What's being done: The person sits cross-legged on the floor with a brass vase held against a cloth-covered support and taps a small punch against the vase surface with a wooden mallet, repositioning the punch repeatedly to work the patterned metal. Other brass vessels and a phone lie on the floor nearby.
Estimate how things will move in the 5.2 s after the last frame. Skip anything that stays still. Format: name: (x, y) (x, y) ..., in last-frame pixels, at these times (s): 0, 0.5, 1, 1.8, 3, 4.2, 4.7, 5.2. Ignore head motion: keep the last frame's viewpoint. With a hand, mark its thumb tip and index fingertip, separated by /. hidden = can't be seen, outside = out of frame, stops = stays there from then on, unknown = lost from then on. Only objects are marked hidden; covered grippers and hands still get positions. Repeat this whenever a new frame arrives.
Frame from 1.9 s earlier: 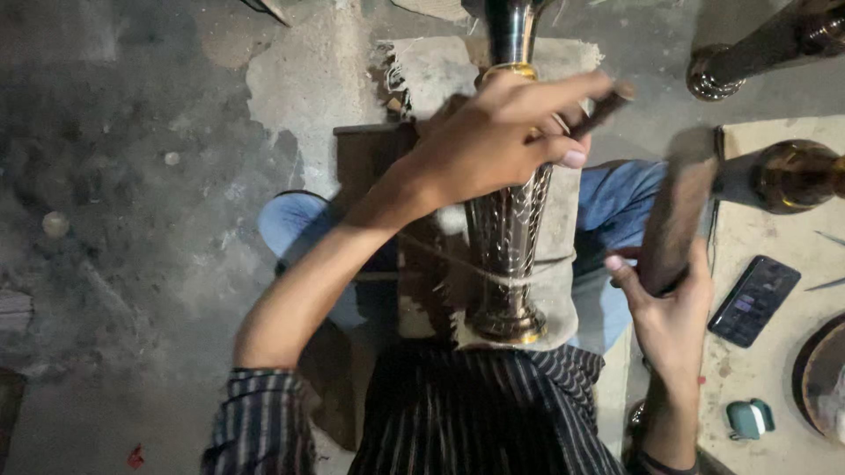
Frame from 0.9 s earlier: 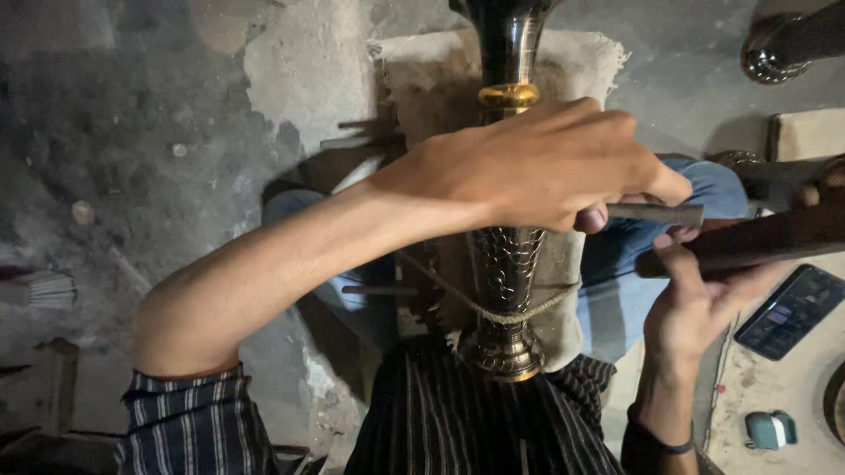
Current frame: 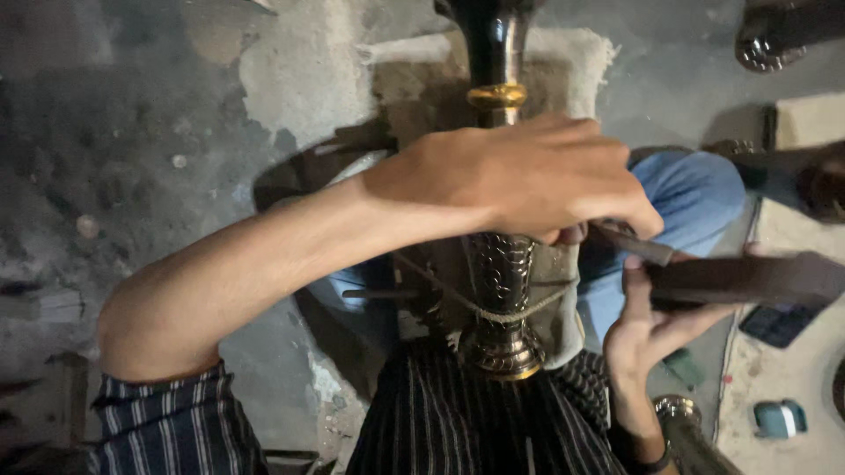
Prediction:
small metal punch: (631, 244) (629, 215) (611, 168) hidden (555, 151) (626, 188) (614, 201) (610, 214)
wooden mallet stick: (742, 280) (715, 239) (797, 180) (504, 119) (698, 191) (778, 198) (721, 225) (725, 244)
left hand: (602, 225)/(661, 240) (567, 187)/(655, 193) (559, 171)/(616, 156) (514, 174)/(524, 138) (566, 189)/(587, 143) (583, 178)/(642, 167) (567, 189)/(641, 180) (550, 169)/(629, 188)
right hand: (636, 265)/(762, 268) (672, 261)/(785, 239) (691, 203)/(819, 131) (688, 94)/(603, 33) (635, 199)/(684, 184) (680, 220)/(755, 187) (660, 231)/(747, 205) (666, 242)/(739, 212)

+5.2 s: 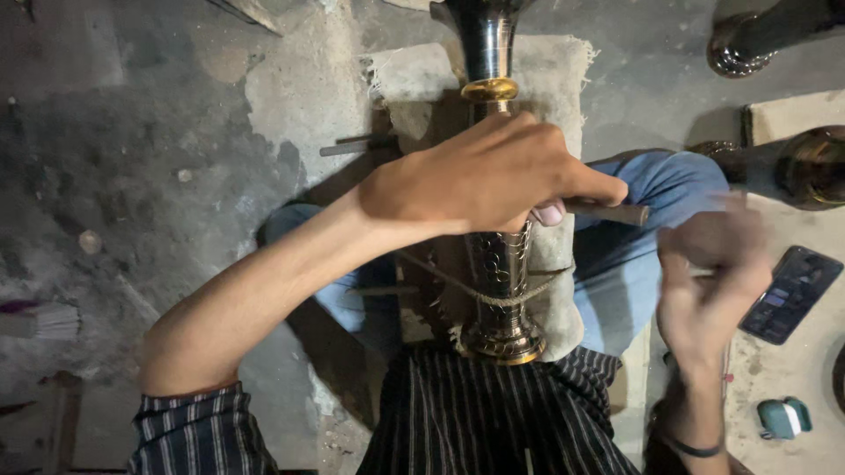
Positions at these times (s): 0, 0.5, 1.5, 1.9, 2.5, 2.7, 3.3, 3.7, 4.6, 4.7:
small metal punch: (601, 210) (596, 190) (582, 168) (530, 169) (454, 170) (430, 170) (607, 172) (615, 172) (614, 206) (614, 209)
wooden mallet stick: (713, 237) (786, 221) (810, 97) (628, 94) (530, 142) (661, 102) (715, 186) (787, 173) (759, 224) (727, 233)
left hand: (542, 170)/(617, 184) (526, 172)/(606, 166) (552, 183)/(575, 161) (516, 193)/(535, 161) (497, 199)/(492, 189) (457, 184)/(446, 172) (575, 178)/(619, 154) (568, 175)/(631, 141) (572, 183)/(617, 183) (569, 192)/(624, 187)
right hand: (657, 241)/(722, 206) (722, 225)/(790, 195) (745, 151)/(742, 128) (690, 105)/(636, 65) (611, 95)/(546, 45) (662, 153)/(655, 33) (657, 195)/(700, 165) (727, 188)/(771, 165) (675, 231)/(750, 193) (672, 231)/(763, 204)

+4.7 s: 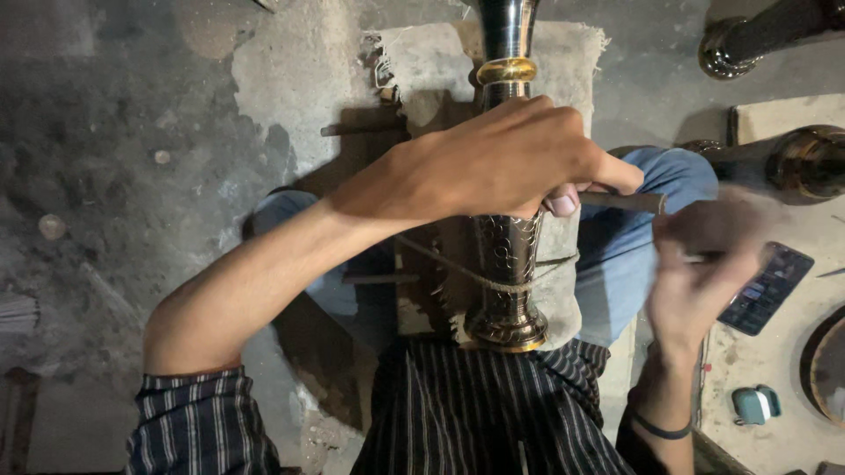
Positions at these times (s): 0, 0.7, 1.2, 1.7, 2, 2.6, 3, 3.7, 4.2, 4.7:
small metal punch: (614, 201) (617, 192) (573, 168) (544, 175) (517, 182) hidden hidden (396, 173) (526, 183) (571, 177)
wooden mallet stick: (716, 227) (776, 194) (699, 138) (657, 102) (580, 43) (511, 146) (524, 157) (679, 94) (692, 153) (745, 115)
left hand: (569, 183)/(624, 178) (552, 185)/(628, 164) (554, 178)/(571, 159) (518, 183)/(541, 170) (507, 186)/(522, 188) (509, 218)/(511, 202) (508, 248)/(505, 225) (414, 181)/(404, 172) (530, 210)/(535, 184) (544, 195)/(570, 167)
right hand: (663, 225)/(751, 199) (709, 219)/(763, 185) (737, 176)/(731, 97) (712, 130)/(691, 49) (655, 123)/(578, 1) (562, 105)/(448, 87) (560, 153)/(456, 125) (667, 141)/(692, 67) (643, 163)/(675, 156) (707, 156)/(737, 100)

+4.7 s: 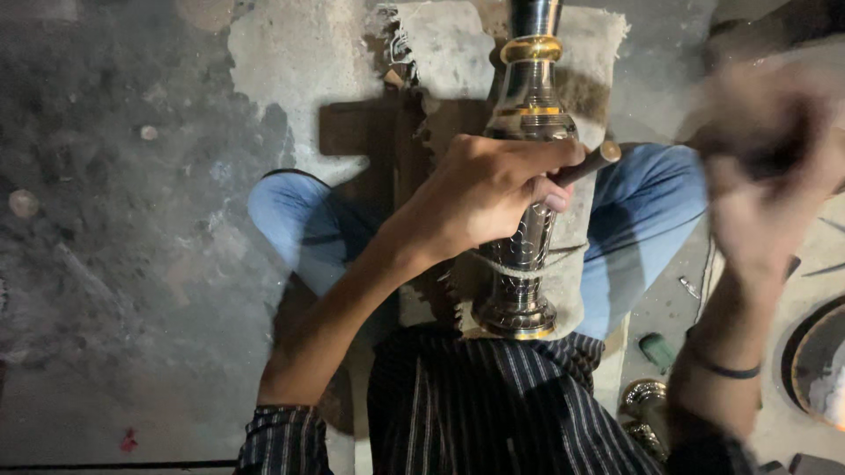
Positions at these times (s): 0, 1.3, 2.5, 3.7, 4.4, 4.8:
small metal punch: (581, 168) (582, 192) hidden (548, 168) (580, 178) (599, 191)
wooden mallet stick: (753, 112) (782, 180) (566, 176) (673, 102) (702, 151) (740, 185)
left hand: (552, 185)/(580, 157) (565, 196)/(601, 180) (522, 215)/(518, 206) (541, 188)/(554, 156) (571, 192)/(577, 174) (568, 193)/(607, 178)
right hand: (712, 153)/(746, 97) (745, 212)/(793, 180) (669, 149)/(583, 91) (725, 128)/(741, 77) (726, 204)/(737, 176) (733, 225)/(752, 217)

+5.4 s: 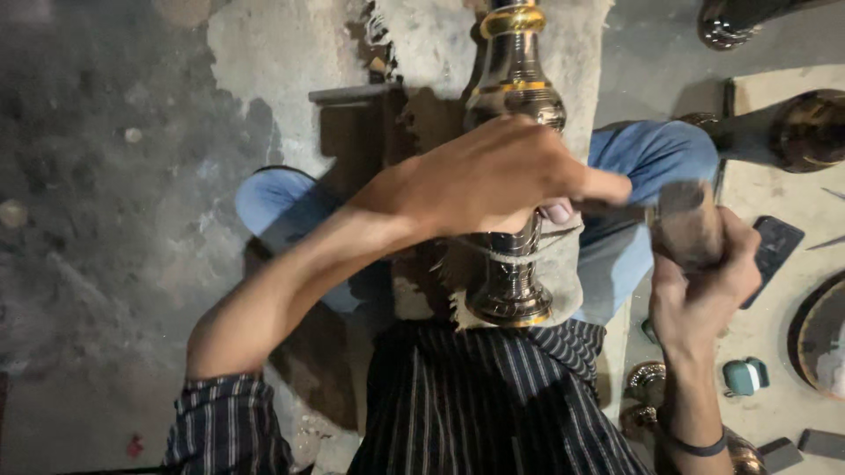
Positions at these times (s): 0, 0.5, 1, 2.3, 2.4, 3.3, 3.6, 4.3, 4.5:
small metal punch: (610, 210) (571, 172) hidden (529, 169) (532, 169) (590, 187) (594, 204) (613, 200) (502, 91)
wooden mallet stick: (689, 227) (696, 141) (530, 145) (667, 87) (652, 90) (672, 172) (717, 225) (708, 257) (533, 367)
engraved brass vase: (515, 119) (515, 119) (515, 119) (515, 119) (515, 119) (515, 119) (515, 119) (515, 119) (518, 157)
left hand: (562, 185)/(637, 185) (555, 187)/(581, 160) (504, 190)/(524, 180) (506, 182)/(527, 157) (507, 190)/(536, 170) (518, 186)/(601, 167) (533, 185)/(609, 182) (571, 193)/(642, 192) (507, 135)/(518, 106)
right hand: (660, 235)/(709, 221) (729, 177)/(772, 131) (660, 117)/(599, 65) (696, 128)/(672, 105) (694, 131)/(679, 99) (675, 207)/(740, 166) (646, 226)/(730, 199) (616, 258)/(680, 241) (550, 330)/(564, 303)

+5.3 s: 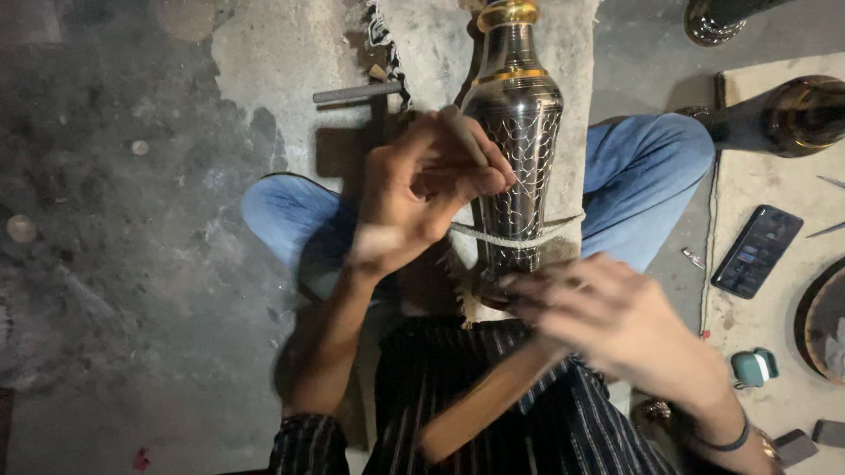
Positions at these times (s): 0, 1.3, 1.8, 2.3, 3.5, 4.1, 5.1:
small metal punch: (467, 140) (544, 161) (523, 179) (503, 196) (533, 170) (561, 175) (597, 191)
wooden mallet stick: (499, 392) (644, 93) (530, 146) (661, 94) (726, 94) (740, 151) (711, 196)
left hand: (503, 177)/(493, 157) (528, 184)/(551, 152) (499, 203)/(511, 190) (516, 190)/(517, 159) (515, 188)/(533, 161) (505, 177)/(559, 163) (541, 186)/(612, 167)
right hand: (562, 341)/(543, 311) (677, 144)/(679, 53) (662, 136)/(597, 67) (625, 140)/(686, 56) (659, 176)/(673, 115) (681, 201)/(682, 159) (668, 218)/(719, 177)

